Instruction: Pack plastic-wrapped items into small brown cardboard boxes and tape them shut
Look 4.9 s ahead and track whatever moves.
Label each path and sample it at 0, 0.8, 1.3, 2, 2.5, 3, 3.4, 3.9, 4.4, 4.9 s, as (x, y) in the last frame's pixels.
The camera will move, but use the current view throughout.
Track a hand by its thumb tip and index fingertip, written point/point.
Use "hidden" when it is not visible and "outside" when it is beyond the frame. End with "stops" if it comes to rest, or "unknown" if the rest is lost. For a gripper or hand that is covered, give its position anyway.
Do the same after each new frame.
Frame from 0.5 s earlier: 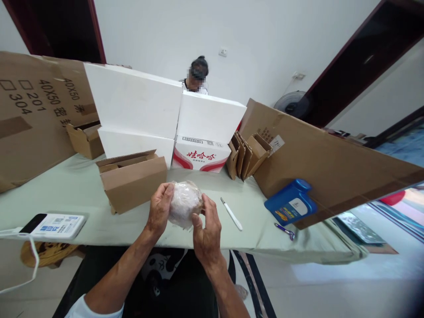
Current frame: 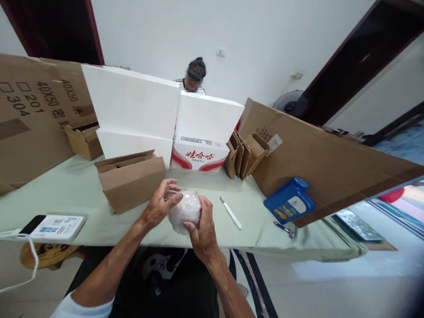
plastic-wrapped ball: (185, 211) (186, 209) (182, 209) (184, 199) (186, 198) (194, 205) (190, 193) (190, 191) (193, 206) (184, 229)
left hand: (185, 195)/(182, 187) (183, 190)/(182, 188) (180, 190)/(179, 187) (173, 181)/(172, 182) (173, 179)/(173, 182) unknown
right hand: (183, 220)/(196, 194) (198, 207)/(194, 198) (201, 212)/(203, 195) (182, 223)/(202, 196) (190, 217)/(189, 222) (194, 212)/(198, 226) (199, 214)/(195, 202) (194, 212)/(203, 196) (196, 214)/(202, 198) (190, 232)/(187, 216)

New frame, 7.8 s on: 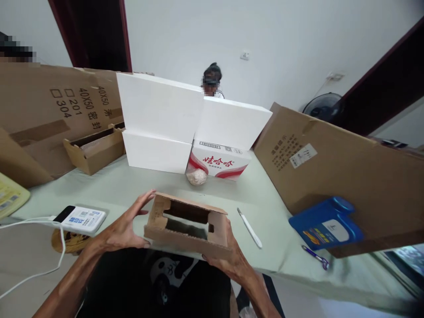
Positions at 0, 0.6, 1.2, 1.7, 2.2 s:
small brown cardboard box: (187, 226) (194, 227) (193, 228) (200, 226) (191, 222)
left hand: (151, 242)/(152, 192) (151, 238)/(180, 200) (149, 227)/(166, 198) (160, 208)/(153, 189) (170, 193)/(151, 169)
right hand: (207, 252)/(216, 211) (222, 255)/(211, 215) (224, 256)/(220, 229) (231, 233)/(242, 225) (222, 241)/(220, 243)

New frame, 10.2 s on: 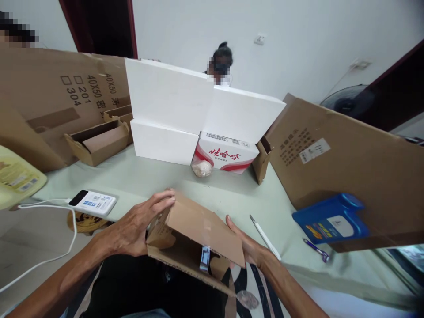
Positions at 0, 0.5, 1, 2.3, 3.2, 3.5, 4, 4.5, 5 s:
small brown cardboard box: (197, 242) (193, 219) (190, 219) (190, 212) (188, 209) (187, 209) (187, 209) (186, 204) (186, 205)
left hand: (164, 245)/(176, 201) (163, 235)/(167, 190) (166, 228)/(170, 193) (157, 227)/(168, 196) (160, 224)/(168, 194) (160, 224)/(168, 195) (159, 224)/(167, 194) (164, 220)/(162, 185) (163, 218)/(161, 204)
right hand: (223, 215)/(210, 235) (210, 218)/(204, 199) (198, 205)/(193, 208) (206, 169)/(204, 170) (204, 179)/(203, 175) (205, 177)/(203, 177) (201, 175)/(203, 169) (225, 187)/(217, 180) (213, 228)/(208, 198)

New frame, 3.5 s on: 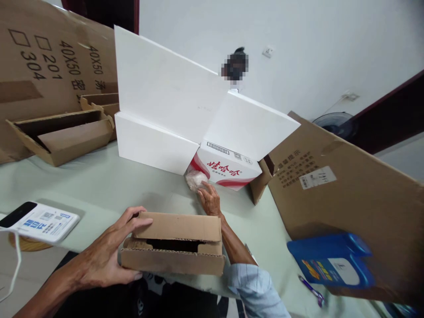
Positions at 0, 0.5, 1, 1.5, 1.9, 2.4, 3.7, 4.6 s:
small brown cardboard box: (174, 243) (174, 243) (175, 248) (184, 271) (180, 283) (195, 299) (278, 313) (301, 192)
left hand: (133, 263)/(150, 222) (132, 262)/(149, 221) (140, 260)/(143, 208) (139, 259)/(138, 239) (119, 268)/(154, 233) (119, 265)/(158, 230) (161, 212)/(146, 184) unknown
right hand: (198, 191)/(196, 191) (193, 188)/(197, 181) (224, 215)/(214, 202) (206, 280)/(204, 233) (207, 302)/(200, 259) (215, 288)/(230, 259) (249, 295)/(243, 284) (268, 198)/(272, 199)

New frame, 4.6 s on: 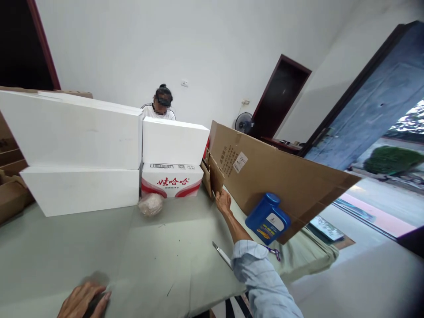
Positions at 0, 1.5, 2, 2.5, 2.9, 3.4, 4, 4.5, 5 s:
small brown cardboard box: (216, 177) (204, 181) stops
small brown cardboard box: (12, 196) outside (41, 286) outside (146, 278) (131, 316) outside outside outside

